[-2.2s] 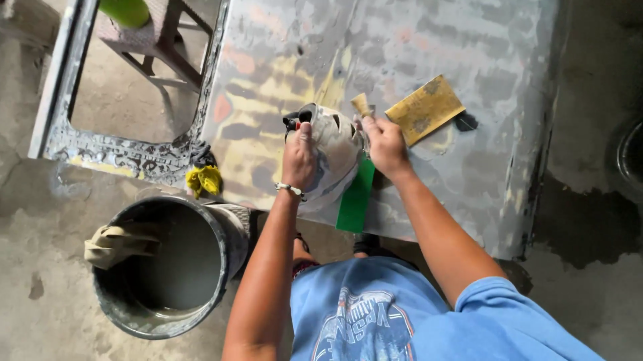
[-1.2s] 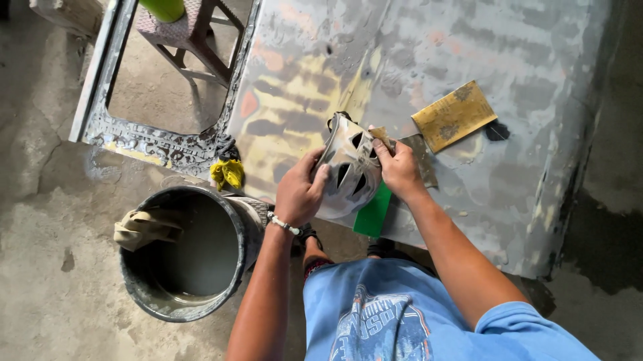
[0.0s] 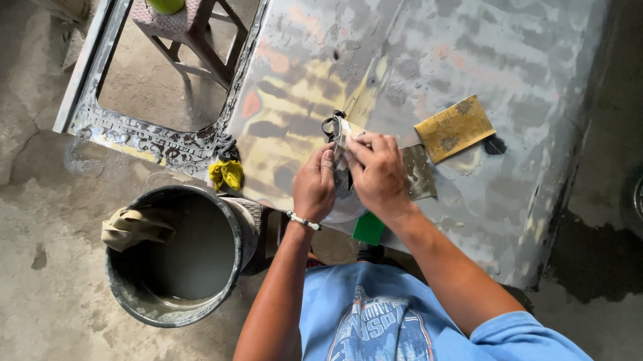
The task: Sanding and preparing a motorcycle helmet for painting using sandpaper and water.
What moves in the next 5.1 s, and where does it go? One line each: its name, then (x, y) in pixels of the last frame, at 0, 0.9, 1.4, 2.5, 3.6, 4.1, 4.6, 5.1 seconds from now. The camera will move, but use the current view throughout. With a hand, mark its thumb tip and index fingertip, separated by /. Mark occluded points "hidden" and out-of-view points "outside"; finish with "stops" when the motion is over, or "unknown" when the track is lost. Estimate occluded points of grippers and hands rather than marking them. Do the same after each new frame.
grey sanded vented helmet: (344, 170) (346, 171) (345, 175) (346, 175) (319, 202) stops
small folded sandpaper piece: (360, 143) (340, 132) hidden (355, 115) (323, 158) (346, 162) (338, 159) (320, 157)
left hand: (329, 152)/(333, 146) (329, 154)/(334, 142) (327, 155)/(332, 145) (315, 146)/(319, 146) (305, 139)/(309, 139) (295, 140)/(301, 142) (295, 138)/(302, 140) (305, 138)/(311, 141)
right hand: (347, 155)/(348, 140) (340, 147)/(341, 126) (340, 152)/(337, 133) (367, 125)/(369, 126) (319, 168)/(327, 165) (343, 175)/(338, 169) (333, 170)/(328, 164) (320, 173)/(320, 167)

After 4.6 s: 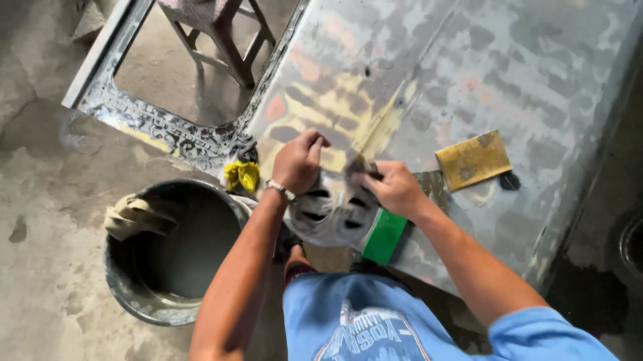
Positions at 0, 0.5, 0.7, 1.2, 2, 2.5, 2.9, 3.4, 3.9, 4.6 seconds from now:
small folded sandpaper piece: (362, 167) (344, 164) (352, 165) (371, 166) (389, 173) (351, 161) (359, 156) (357, 156) (359, 162) (366, 171)
left hand: (321, 141)/(326, 144) (332, 143)/(335, 146) (329, 137)/(334, 143) (310, 126)/(323, 141) (322, 126)/(332, 143) (339, 141)/(343, 149) (334, 129)/(336, 142) (330, 135)/(333, 145) (349, 139)/(345, 142) (337, 138)/(346, 138)
right hand: (356, 178)/(350, 171) (342, 179)/(342, 173) (347, 176)/(349, 167) (364, 178)/(361, 178) (383, 180)/(374, 171) (350, 173)/(352, 170) (354, 167)/(362, 172) (349, 166)/(360, 178) (354, 176)/(351, 170) (358, 184)/(354, 184)

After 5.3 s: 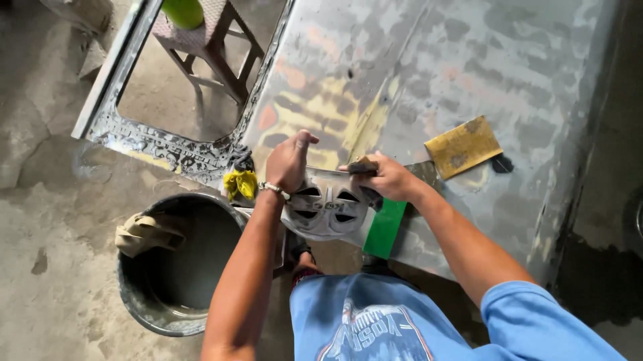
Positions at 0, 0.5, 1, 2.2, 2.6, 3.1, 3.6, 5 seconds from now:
grey sanded vented helmet: (325, 204) (332, 199) (328, 191) (331, 206) (318, 175) (306, 172) (303, 173) (306, 177)
small folded sandpaper piece: (362, 166) (334, 157) (397, 157) (376, 159) (324, 173) (309, 165) hidden hidden
left hand: (306, 133)/(316, 141) (313, 130)/(323, 137) (304, 124)/(310, 138) (322, 186)/(313, 193) (311, 189)/(308, 180) (308, 177)/(301, 143) (312, 174)/(305, 143) (307, 175)/(306, 148)
right hand: (354, 182)/(341, 173) (328, 169)/(324, 161) (381, 168)/(374, 168) (368, 164)/(364, 159) (325, 181)/(320, 167) (315, 182)/(309, 168) (315, 186)/(309, 164) (314, 177)/(315, 157)

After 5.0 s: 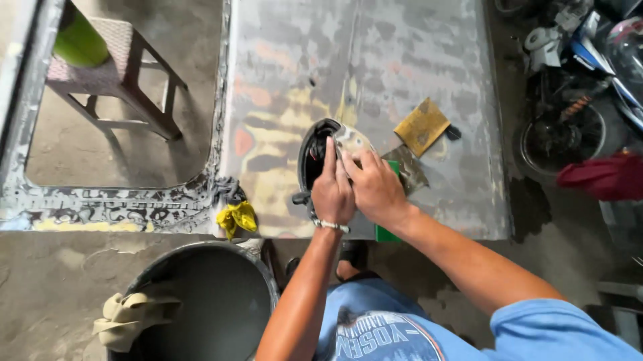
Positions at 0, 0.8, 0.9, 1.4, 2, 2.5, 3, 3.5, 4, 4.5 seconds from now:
grey sanded vented helmet: (337, 165) (333, 162) (333, 164) (334, 166) (334, 165) (334, 156) (334, 151) (335, 155) stops
left hand: (340, 162)/(328, 138) (336, 161)/(324, 135) (339, 165)/(330, 138) (319, 164)/(312, 138) (325, 150)/(317, 129) (328, 138)/(318, 120) (320, 140)/(309, 122) (327, 151)/(318, 130) (331, 157)/(323, 135) (327, 152)/(319, 131)

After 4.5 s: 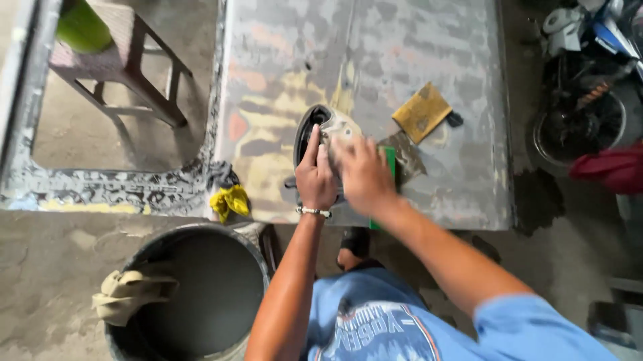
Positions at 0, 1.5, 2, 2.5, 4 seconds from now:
grey sanded vented helmet: (333, 150) (327, 140) (333, 136) (335, 126) (332, 127)
small folded sandpaper piece: hidden hidden (366, 117) (356, 100) hidden
left hand: (322, 146)/(314, 125) (314, 123)/(303, 104) (309, 111)/(296, 96) (324, 105)/(302, 105) (325, 103)/(311, 97)
right hand: (344, 152)/(337, 131) (347, 154)/(342, 133) (361, 120)/(356, 115) (358, 110)/(354, 104) (358, 121)/(345, 106)

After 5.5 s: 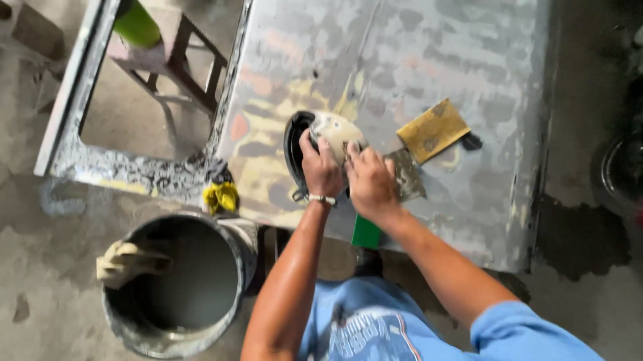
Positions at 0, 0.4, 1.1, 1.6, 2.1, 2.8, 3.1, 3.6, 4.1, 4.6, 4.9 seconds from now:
grey sanded vented helmet: (325, 155) (321, 153) (324, 152) (331, 158) (310, 175) (312, 164) (310, 180) stops
small folded sandpaper piece: hidden hidden hidden hidden (366, 150) (353, 140) (353, 140) (353, 140) hidden hidden hidden
yellow and grey rag: (220, 192) (220, 192) (220, 192) (220, 192) (220, 192) (220, 192) (220, 192) (220, 192) (190, 240) (211, 249) (220, 253)
left hand: (322, 138)/(311, 127) (327, 134)/(316, 124) (325, 132)/(315, 121) (334, 138)/(322, 128) (272, 170)/(274, 155) (264, 183)/(277, 185) (257, 217)/(262, 214) (224, 240)/(229, 242) (192, 253)/(192, 242) (264, 244)/(257, 234) (226, 252)/(226, 246)
right hand: (348, 159)/(351, 143) (351, 144)/(354, 146) (348, 167)/(348, 148) (352, 161)/(350, 142) (371, 142)/(388, 113) (332, 188)/(348, 148) (322, 199)/(334, 160) (235, 228)/(225, 196) (188, 272)/(173, 251) (219, 269)/(223, 263) (220, 246)/(233, 237)

